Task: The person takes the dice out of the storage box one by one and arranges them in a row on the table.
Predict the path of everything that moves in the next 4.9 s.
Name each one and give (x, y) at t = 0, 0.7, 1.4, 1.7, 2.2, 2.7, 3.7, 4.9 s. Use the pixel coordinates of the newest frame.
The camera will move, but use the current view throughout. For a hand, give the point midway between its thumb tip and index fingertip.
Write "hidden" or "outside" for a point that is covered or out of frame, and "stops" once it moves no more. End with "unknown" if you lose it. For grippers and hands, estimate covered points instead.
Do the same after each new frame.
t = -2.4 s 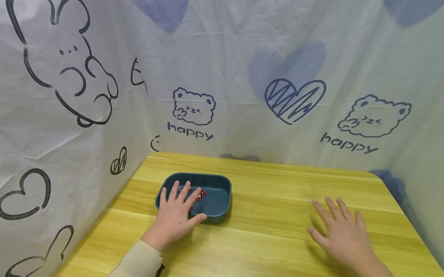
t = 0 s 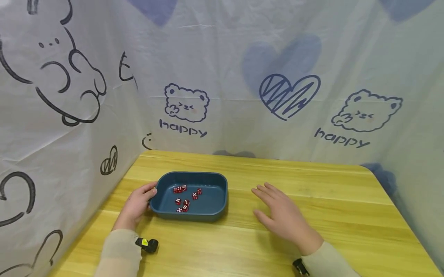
blue plastic storage box: (189, 196) (200, 199) stops
red die with white dots: (195, 196) (195, 196) (195, 196) (195, 196) (207, 198) (207, 198) (207, 191) (229, 179)
left hand: (160, 183) (169, 185) stops
right hand: (249, 196) (223, 190) (206, 190) (206, 192) (202, 196) (202, 199) (202, 191) (224, 178)

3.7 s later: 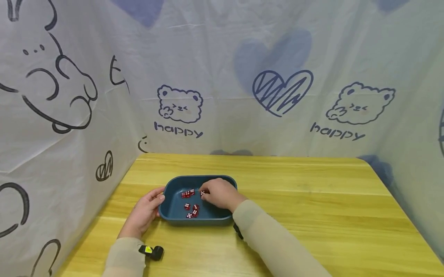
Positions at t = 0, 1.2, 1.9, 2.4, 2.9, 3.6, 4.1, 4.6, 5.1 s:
red die with white dots: (203, 194) (225, 180) (247, 186) (249, 192) stops
right hand: (200, 192) (222, 178) (242, 183) (245, 190) (246, 192) (245, 189) (244, 187) (242, 186) (239, 179)

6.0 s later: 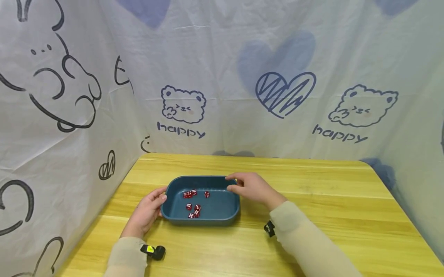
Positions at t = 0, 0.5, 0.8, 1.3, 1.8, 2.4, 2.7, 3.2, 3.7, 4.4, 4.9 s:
right hand: (225, 182) (214, 186) (209, 188) (205, 191) (202, 195) (196, 199) (196, 203) (198, 209) (197, 207) (195, 202) (194, 199)

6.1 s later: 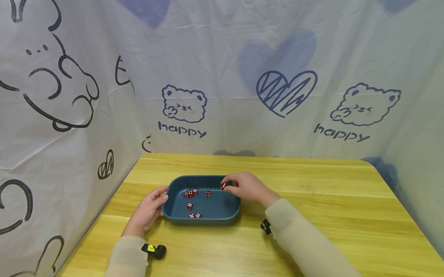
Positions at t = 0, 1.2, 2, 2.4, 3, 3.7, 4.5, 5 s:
red die with white dots: (223, 185) (255, 189) (262, 191) (260, 193) (260, 194) (259, 194) hidden hidden
right hand: (221, 185) (250, 188) (256, 190) (256, 192) (256, 192) (255, 190) (249, 184) (242, 182)

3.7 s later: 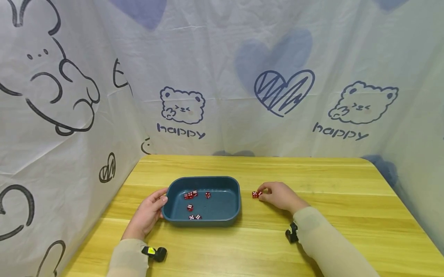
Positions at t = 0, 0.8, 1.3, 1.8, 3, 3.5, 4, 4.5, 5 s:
right hand: (255, 191) (249, 184) (242, 182) (232, 185) (203, 198) (199, 203) (198, 208) (197, 214) (197, 214)

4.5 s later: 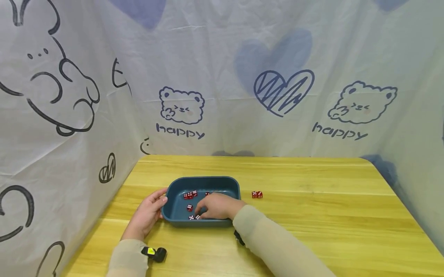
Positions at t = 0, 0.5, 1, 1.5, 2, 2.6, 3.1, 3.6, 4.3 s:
red die with white dots: (198, 217) (198, 217) (197, 216) (196, 212) (196, 208) (206, 197) (214, 192) (229, 185) (255, 184)
right hand: (197, 214) (197, 214) (196, 213) (195, 209) (196, 206) (205, 196) (212, 191) (227, 183) (250, 183)

